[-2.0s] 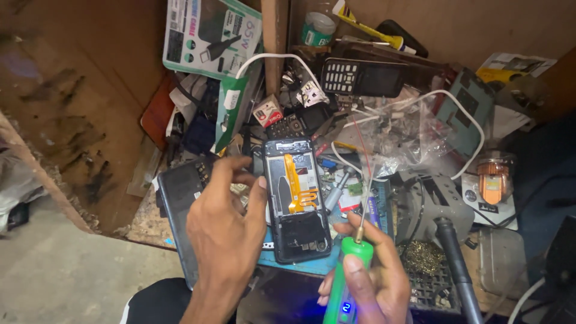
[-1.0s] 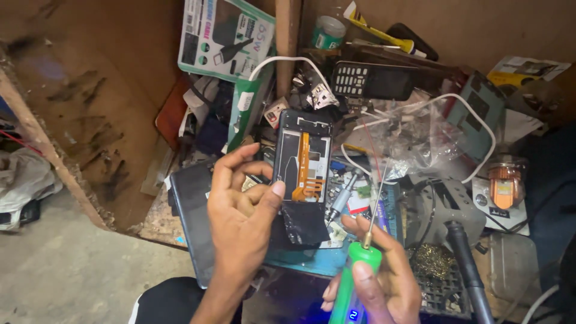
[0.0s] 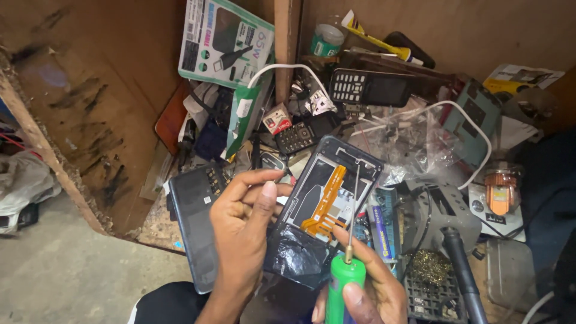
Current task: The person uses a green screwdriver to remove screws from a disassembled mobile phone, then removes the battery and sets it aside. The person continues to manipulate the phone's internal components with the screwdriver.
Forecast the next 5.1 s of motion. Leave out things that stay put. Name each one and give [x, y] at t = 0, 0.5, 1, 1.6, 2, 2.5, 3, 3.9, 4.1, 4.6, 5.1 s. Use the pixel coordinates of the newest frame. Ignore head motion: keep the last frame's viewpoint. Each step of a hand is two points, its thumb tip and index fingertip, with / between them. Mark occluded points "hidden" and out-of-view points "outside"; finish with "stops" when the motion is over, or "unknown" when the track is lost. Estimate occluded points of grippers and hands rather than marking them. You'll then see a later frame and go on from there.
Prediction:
opened black smartphone with orange flex cable: [324, 209] [333, 214] [292, 198] [298, 201] [315, 205] [309, 205] [322, 198] [335, 200] stops
green electric screwdriver: [347, 281] [344, 281] [350, 279] [349, 288] [362, 286] [336, 284] [348, 280] [339, 283] stops
left hand: [273, 186]/[279, 176] [265, 180]/[274, 170] [272, 189]/[274, 183] [284, 195]/[282, 176] [301, 202]/[299, 174] [295, 194]/[296, 169] [317, 227]/[298, 153] [322, 232]/[316, 158] stops
right hand: [348, 288]/[340, 235] [352, 288]/[337, 237] [366, 280]/[351, 227] [354, 298]/[359, 231] [370, 292]/[376, 229] [339, 284]/[336, 232] [366, 278]/[363, 216] [360, 282]/[340, 224] [362, 282]/[344, 220] stops

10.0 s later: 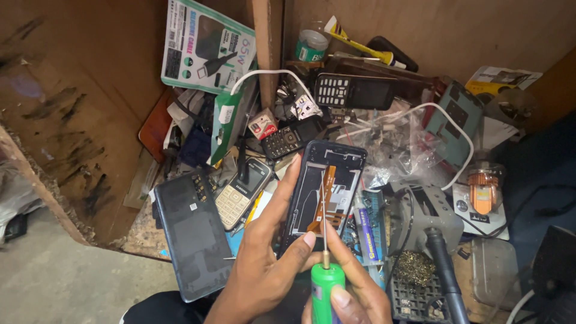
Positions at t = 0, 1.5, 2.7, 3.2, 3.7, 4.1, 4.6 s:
opened black smartphone with orange flex cable: [323, 204] [326, 205] [326, 206] [281, 198] [271, 199] [261, 206] [273, 221]
green electric screwdriver: [328, 287] [329, 287] [329, 288] [314, 298] [299, 302] [294, 306] [304, 299]
left hand: [309, 238]/[295, 163] [314, 239]/[297, 165] [313, 238]/[298, 164] [270, 198]/[251, 161] [255, 193]/[263, 206] [237, 192]/[244, 211] [257, 214]/[261, 234]
right hand: [337, 288]/[330, 234] [340, 291]/[334, 235] [341, 288]/[332, 231] [324, 307]/[310, 244] [300, 307]/[292, 249] [296, 313]/[281, 258] [311, 302]/[288, 258]

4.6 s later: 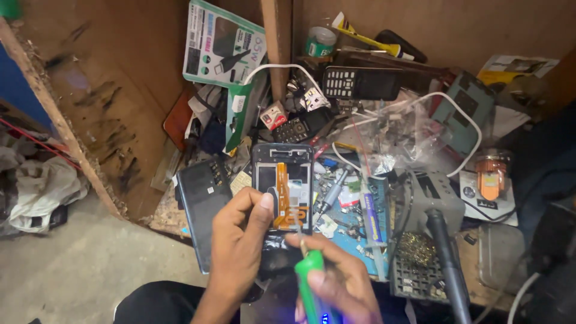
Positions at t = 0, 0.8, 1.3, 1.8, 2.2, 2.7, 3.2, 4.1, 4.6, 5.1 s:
opened black smartphone with orange flex cable: [283, 207] [311, 197] [298, 186] [304, 182] [316, 191] [319, 195] [326, 193] [280, 172] [290, 176] [291, 177]
green electric screwdriver: [311, 279] [337, 285] [342, 275] [337, 268] [336, 271] [339, 272] [342, 272] [335, 266] [324, 271] [324, 266]
left hand: [267, 200]/[271, 219] [269, 192]/[210, 148] [294, 200]/[287, 164] [258, 175]/[290, 159] [264, 180]/[283, 165] [261, 186]/[239, 160] [300, 220]/[304, 173] [276, 205]/[261, 154] [282, 210]/[270, 157] [283, 210]/[270, 159]
right hand: [317, 281]/[297, 244] [352, 260]/[318, 225] [355, 263]/[330, 220] [349, 260]/[326, 220] [345, 269]/[322, 230] [350, 271]/[325, 230] [357, 267]/[329, 230] [340, 258]/[345, 209] [329, 262]/[322, 211] [325, 261]/[322, 219]

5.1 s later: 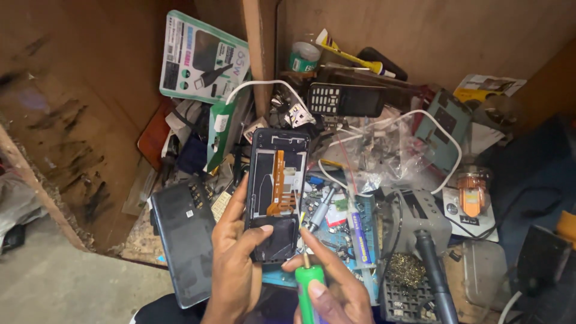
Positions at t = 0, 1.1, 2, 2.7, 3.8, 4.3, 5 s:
opened black smartphone with orange flex cable: [276, 195] [275, 196] [275, 196] [275, 197] [270, 195] [271, 196] [227, 191]
green electric screwdriver: [311, 288] [310, 293] [311, 292] [310, 293] [306, 295] [334, 290] [329, 284]
left hand: [269, 231]/[255, 177] [267, 231]/[255, 175] [266, 232]/[253, 176] [266, 233]/[253, 177] [265, 232]/[251, 176] [216, 204]/[246, 173] [193, 244]/[191, 171]
right hand: [313, 284]/[309, 237] [312, 285]/[308, 232] [312, 284]/[309, 233] [311, 288]/[309, 231] [307, 292]/[304, 240] [343, 286]/[336, 233] [331, 267]/[347, 216]

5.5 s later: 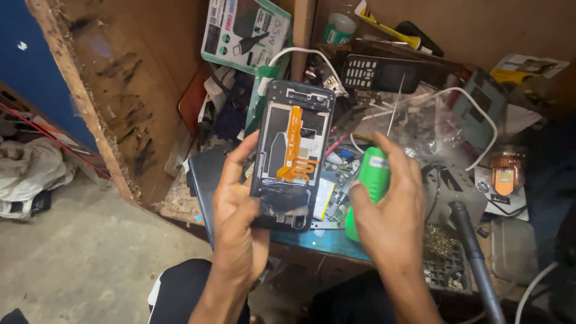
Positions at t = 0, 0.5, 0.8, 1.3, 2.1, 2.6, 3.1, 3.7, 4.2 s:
opened black smartphone with orange flex cable: [292, 157] [293, 167] [292, 164] [306, 172] [339, 178] [231, 160] [238, 157] [240, 155] [270, 156]
green electric screwdriver: [370, 184] [357, 177] [360, 180] [362, 163] stops
white phone battery with yellow edges: [321, 199] [321, 199] [321, 199] [321, 199] [321, 199] [321, 199] [299, 189] [323, 165] [342, 172]
left hand: [268, 198]/[259, 134] [280, 184]/[265, 145] [277, 183]/[260, 142] [289, 188]/[276, 145] [280, 182]/[277, 154] [207, 169]/[207, 155] [210, 169]/[215, 152] [213, 168]/[192, 133] [276, 171]/[287, 167]
right hand: [360, 184]/[381, 134] [346, 182]/[362, 139] [349, 187]/[361, 140] [349, 182]/[360, 142] [353, 186]/[391, 151] [334, 196]/[333, 179] [303, 215]/[306, 169] [321, 180]/[330, 153] [351, 181]/[352, 159]

